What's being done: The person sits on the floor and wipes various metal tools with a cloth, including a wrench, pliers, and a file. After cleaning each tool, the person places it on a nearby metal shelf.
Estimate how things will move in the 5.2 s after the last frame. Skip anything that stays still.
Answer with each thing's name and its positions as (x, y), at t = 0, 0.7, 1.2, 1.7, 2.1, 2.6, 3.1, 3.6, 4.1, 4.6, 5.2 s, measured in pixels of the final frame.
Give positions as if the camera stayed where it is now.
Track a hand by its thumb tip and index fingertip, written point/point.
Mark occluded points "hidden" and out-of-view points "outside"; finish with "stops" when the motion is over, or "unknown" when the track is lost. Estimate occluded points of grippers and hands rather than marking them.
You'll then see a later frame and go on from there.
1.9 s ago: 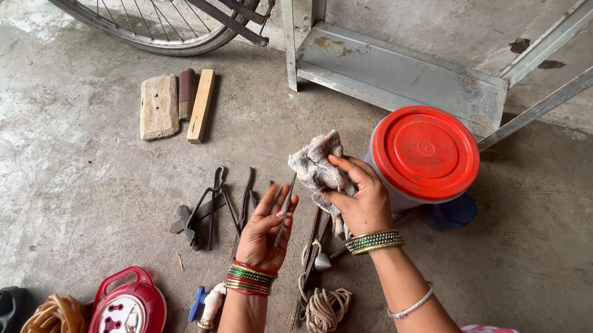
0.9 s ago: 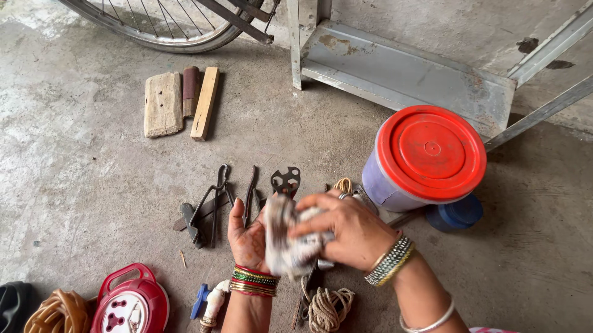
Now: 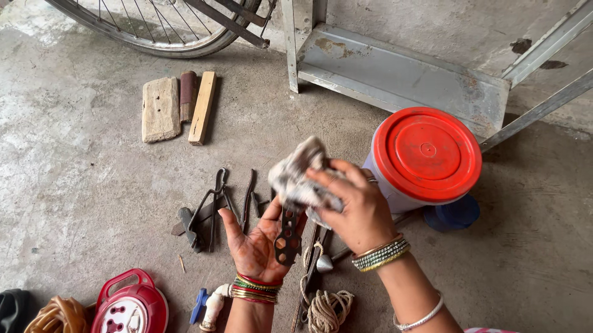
dirty white cloth: (301, 178) (280, 233) (299, 246) (313, 261) (354, 250) (354, 250) (354, 250) (354, 250) (354, 250) (354, 250) (329, 220)
flat multi-hole wrench: (288, 225) (276, 185) (260, 198) (266, 214) (288, 195) (432, 13) outside outside outside hidden hidden
left hand: (219, 215)/(290, 194) (210, 213)/(271, 186) (188, 220)/(259, 182) (190, 221)/(255, 185) (266, 210)/(281, 194) (440, 49)/(416, 16) outside outside (328, 205)/(327, 163) (293, 245)/(275, 206) (307, 244)/(286, 220)
right hand: (315, 209)/(309, 174) (314, 253)/(291, 236) (324, 250)/(297, 240) (297, 236)/(304, 224) (300, 222)/(299, 210) (445, 38)/(449, 25) outside outside (339, 198)/(367, 138) (299, 246)/(305, 179) (315, 251)/(301, 209)

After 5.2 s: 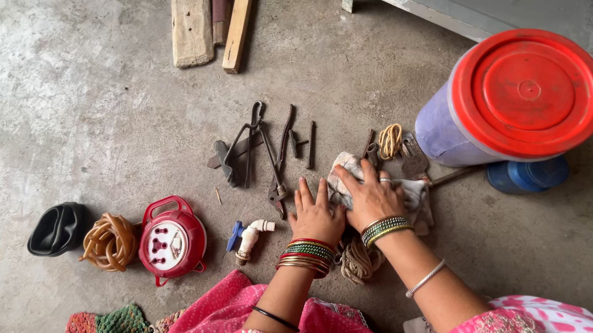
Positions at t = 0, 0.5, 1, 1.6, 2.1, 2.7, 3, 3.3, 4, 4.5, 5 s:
dirty white cloth: (371, 190) (339, 195) (344, 197) (355, 187) (379, 187) (400, 183) (367, 208) (373, 191) (361, 188) (345, 200) (331, 201)
bent metal rod with round knob: (271, 162) (271, 162) (300, 171) (295, 167) (396, 142) (344, 172) (354, 147) (345, 178) (339, 141) (319, 137) (289, 153)
left hand: (341, 206)/(319, 177) (309, 196)/(278, 173) (316, 211)/(312, 197) (297, 189)/(295, 186) (331, 190)/(336, 185) (274, 164)/(298, 178) (296, 177)/(311, 182) (301, 175)/(320, 183) (274, 160)/(313, 151) (274, 163)/(312, 153) (284, 158)/(313, 152)
right hand: (349, 214)/(337, 168) (338, 216)/(340, 163) (342, 217)/(357, 167) (347, 201)/(367, 148) (359, 165)/(374, 130) (368, 146)/(360, 142) (321, 192)/(321, 164) (343, 166)/(343, 161) (305, 198)/(328, 138) (311, 199)/(325, 149) (303, 205)/(326, 142)

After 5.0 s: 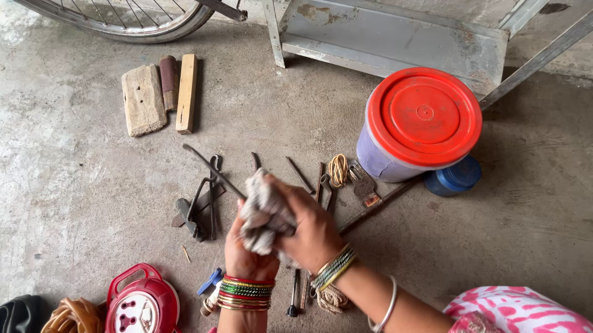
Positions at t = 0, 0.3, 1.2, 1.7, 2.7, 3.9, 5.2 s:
dirty white cloth: (264, 213) (276, 209) (282, 223) (260, 220) (285, 212) (290, 234) (291, 196)
bent metal rod with round knob: (225, 181) (219, 183) (236, 173) (221, 192) (224, 203) (233, 199) (244, 174)
left hand: (238, 195)/(264, 186) (248, 202)/(251, 188) (238, 201)/(244, 189) (227, 202)/(244, 189) (237, 201)/(257, 189) (227, 200)/(238, 196) (241, 201)/(248, 175)
right hand: (260, 234)/(270, 175) (267, 224)/(274, 177) (277, 205)/(273, 196) (262, 242)/(260, 195) (279, 221)/(272, 185) (290, 201)/(281, 204) (279, 200)/(282, 163)

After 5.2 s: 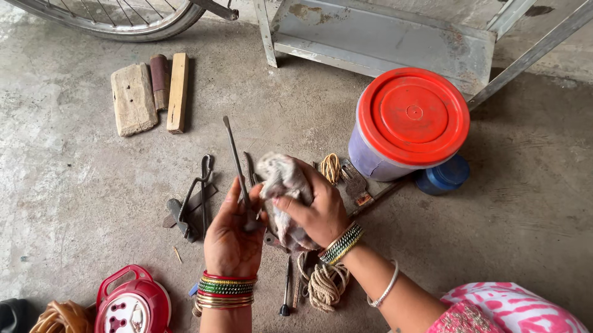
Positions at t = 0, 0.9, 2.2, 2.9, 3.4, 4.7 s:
dirty white cloth: (285, 194) (272, 209) (278, 217) (276, 223) (269, 226) (286, 206)
bent metal rod with round knob: (239, 173) (222, 176) (241, 189) (220, 188) (210, 184) (222, 195)
left hand: (236, 200)/(242, 174) (233, 199)/(241, 191) (238, 202)/(255, 198) (222, 201)/(244, 190) (217, 200)/(238, 176) (233, 200)/(253, 188)
right hand: (273, 198)/(277, 162) (278, 219)/(270, 182) (263, 228)/(275, 185) (262, 241)/(254, 193) (261, 256)/(250, 199) (291, 218)/(284, 190)

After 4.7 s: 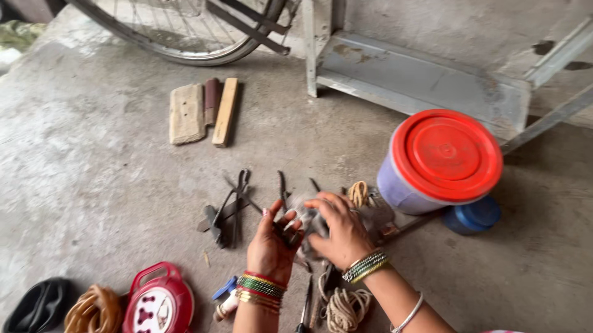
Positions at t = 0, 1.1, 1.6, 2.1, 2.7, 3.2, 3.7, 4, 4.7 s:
dirty white cloth: (313, 222) (305, 202) (288, 213) (324, 186) (342, 185) (321, 190) (278, 224) (301, 199) (360, 219)
bent metal rod with round knob: (255, 205) (293, 227) (299, 214) (304, 219) (305, 202) (290, 207) (311, 191) (290, 237) (282, 191)
left hand: (265, 211)/(283, 202) (282, 225)/(288, 230) (242, 212)/(282, 217) (246, 211)/(286, 222) (295, 233)/(291, 207) (276, 227)/(252, 191) (278, 221)/(255, 191) (277, 221)/(287, 210) (266, 225)/(272, 208)
right hand: (317, 235)/(313, 207) (303, 223)/(315, 200) (304, 224)/(294, 208) (323, 209)/(335, 178) (349, 195)/(355, 167) (322, 214)/(330, 183) (296, 236)/(290, 215) (308, 217)/(313, 189) (293, 254)/(281, 220)

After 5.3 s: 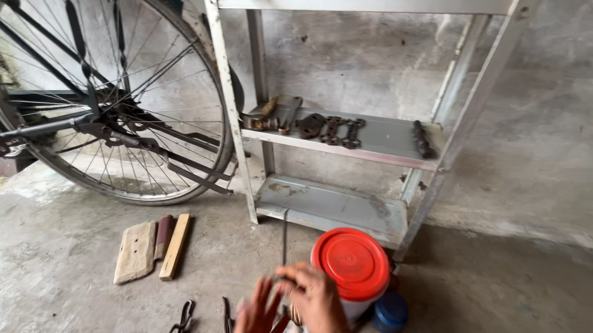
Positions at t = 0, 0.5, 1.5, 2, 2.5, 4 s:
dirty white cloth: (303, 323) (303, 323) (303, 323) (303, 323) outside outside
bent metal rod with round knob: (284, 248) (416, 130) (423, 116) (423, 116) (423, 116) hidden
left hand: (241, 299)/(263, 275) (343, 177)/(366, 173) (337, 190)/(345, 188) (252, 283)/(272, 266) outside (233, 332)/outside
right hand: (282, 285)/(282, 271) (376, 166)/(378, 157) (373, 158)/(391, 123) (292, 276)/(312, 235) outside/(245, 332) (260, 328)/(264, 295)

